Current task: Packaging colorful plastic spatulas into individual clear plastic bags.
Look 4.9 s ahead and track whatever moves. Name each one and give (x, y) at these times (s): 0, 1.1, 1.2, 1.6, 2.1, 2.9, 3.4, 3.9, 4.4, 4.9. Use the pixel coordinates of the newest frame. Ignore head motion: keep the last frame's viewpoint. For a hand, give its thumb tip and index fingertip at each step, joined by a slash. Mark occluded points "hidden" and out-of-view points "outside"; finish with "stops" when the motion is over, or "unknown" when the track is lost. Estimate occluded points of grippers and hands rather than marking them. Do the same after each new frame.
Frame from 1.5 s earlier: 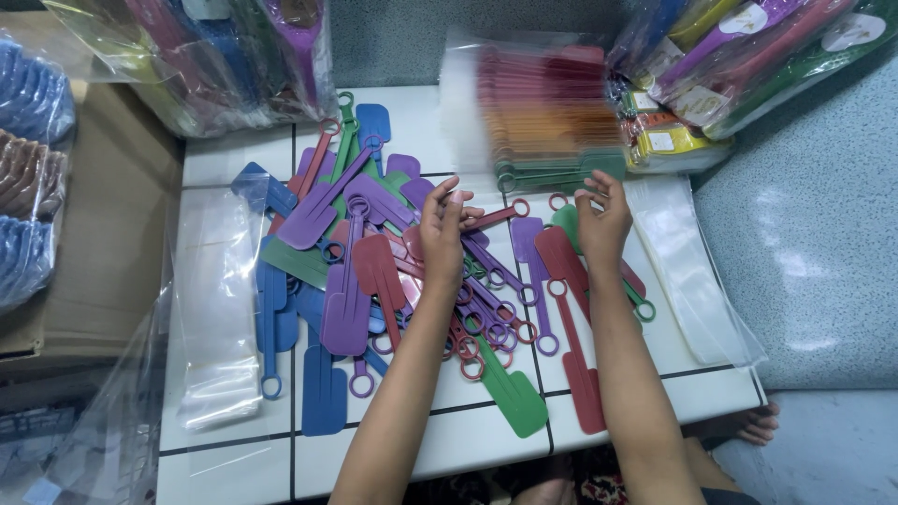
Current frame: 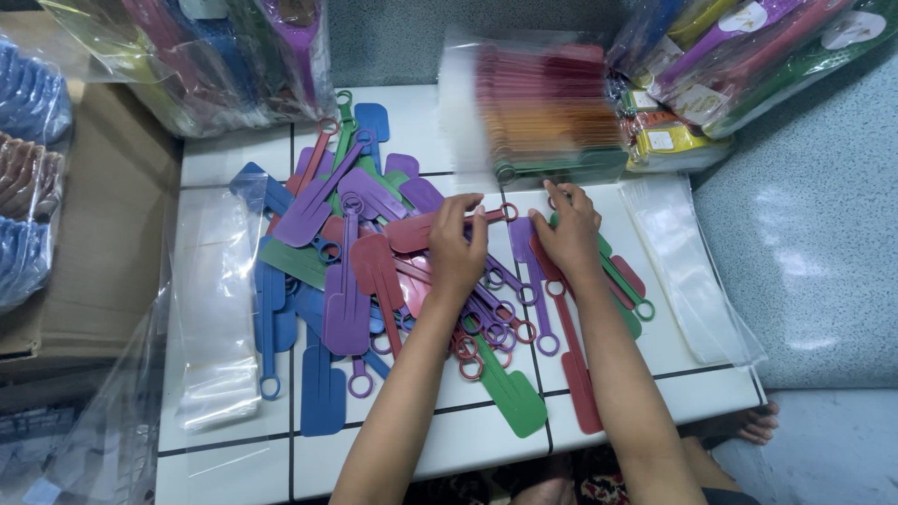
red plastic spatula: (443, 227) (462, 231) (461, 235) (461, 235) (461, 235) (461, 235) (463, 215) (464, 210) (477, 227) (477, 227)
dark green plastic spatula: hidden hidden hidden hidden hidden hidden hidden (448, 220) (466, 168) (461, 193)
left hand: (483, 209)/(485, 197) (510, 232)/(496, 251) (486, 215)/(489, 218) (472, 217)/(481, 201) (473, 216)/(482, 206) (449, 201)/(464, 191) (417, 197)/(427, 189) (413, 197)/(422, 189) (433, 192)/(393, 176) (485, 199)/(393, 175)
right hand: (532, 210)/(546, 185) (521, 216)/(524, 191) (519, 220)/(514, 202) (500, 252)/(496, 229) (571, 256)/(564, 258) (576, 228)/(584, 210) (475, 259)/(476, 250) (490, 244)/(490, 244) (543, 210)/(529, 208) (537, 214)/(527, 216)

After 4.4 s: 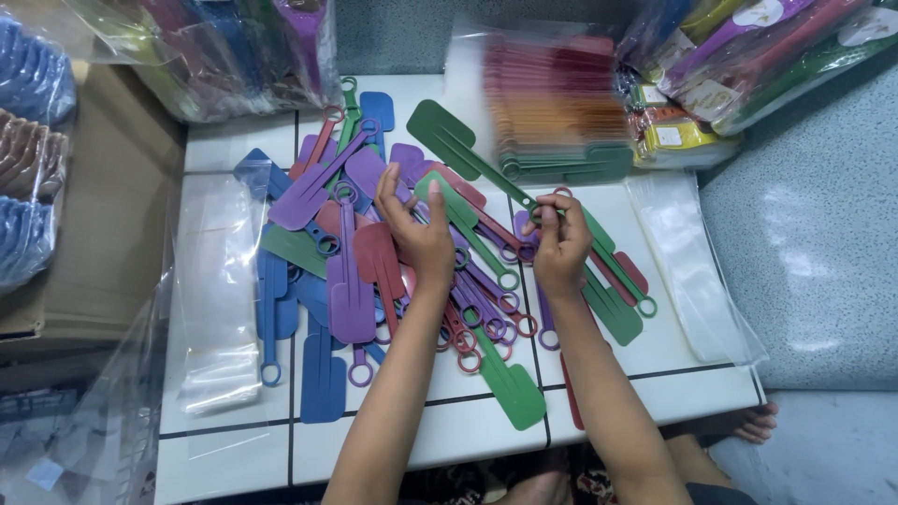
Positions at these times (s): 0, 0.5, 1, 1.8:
dark green plastic spatula: (473, 160) (466, 185) (470, 193) (483, 189)
left hand: (439, 183)/(398, 166) (491, 192)/(398, 165) (408, 178)/(398, 170) (497, 200)/(476, 160)
right hand: (549, 205)/(535, 201) (543, 209)/(532, 210) (552, 204)/(545, 199) (568, 197)/(559, 193)

